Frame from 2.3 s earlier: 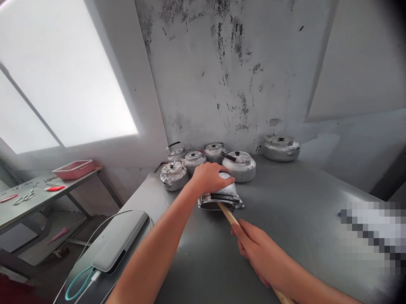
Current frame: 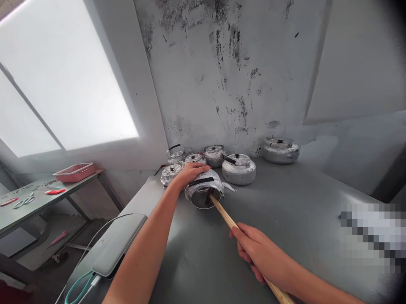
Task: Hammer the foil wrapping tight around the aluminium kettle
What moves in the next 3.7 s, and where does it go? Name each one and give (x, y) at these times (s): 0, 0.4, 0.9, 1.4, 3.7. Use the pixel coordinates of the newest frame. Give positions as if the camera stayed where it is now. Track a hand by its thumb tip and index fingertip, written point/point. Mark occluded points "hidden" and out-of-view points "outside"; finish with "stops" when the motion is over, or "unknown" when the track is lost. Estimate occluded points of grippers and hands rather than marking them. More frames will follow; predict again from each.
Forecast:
lidless foil-wrapped aluminium kettle: (204, 189) (198, 192) (191, 202) (196, 203) (196, 202)
wooden-handled hammer: (232, 225) (233, 226) (222, 232) (226, 231) (244, 209)
left hand: (209, 168)/(211, 170) (198, 172)/(212, 168) (209, 180)/(204, 176) (215, 175)/(205, 184) (206, 177)/(202, 181)
right hand: (235, 228)/(233, 243) (232, 229)/(240, 246) (231, 244)/(239, 256) (233, 240)/(239, 251) (259, 212)/(270, 216)

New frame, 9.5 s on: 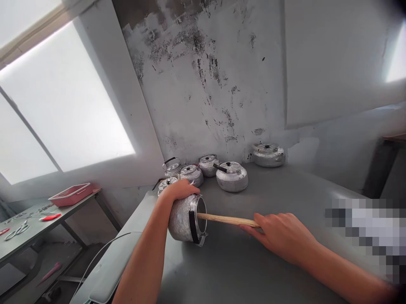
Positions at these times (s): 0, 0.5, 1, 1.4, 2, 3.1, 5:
left hand: (194, 192)/(197, 196) (192, 190)/(198, 195) (193, 191)/(196, 196) (196, 189)/(192, 191) stops

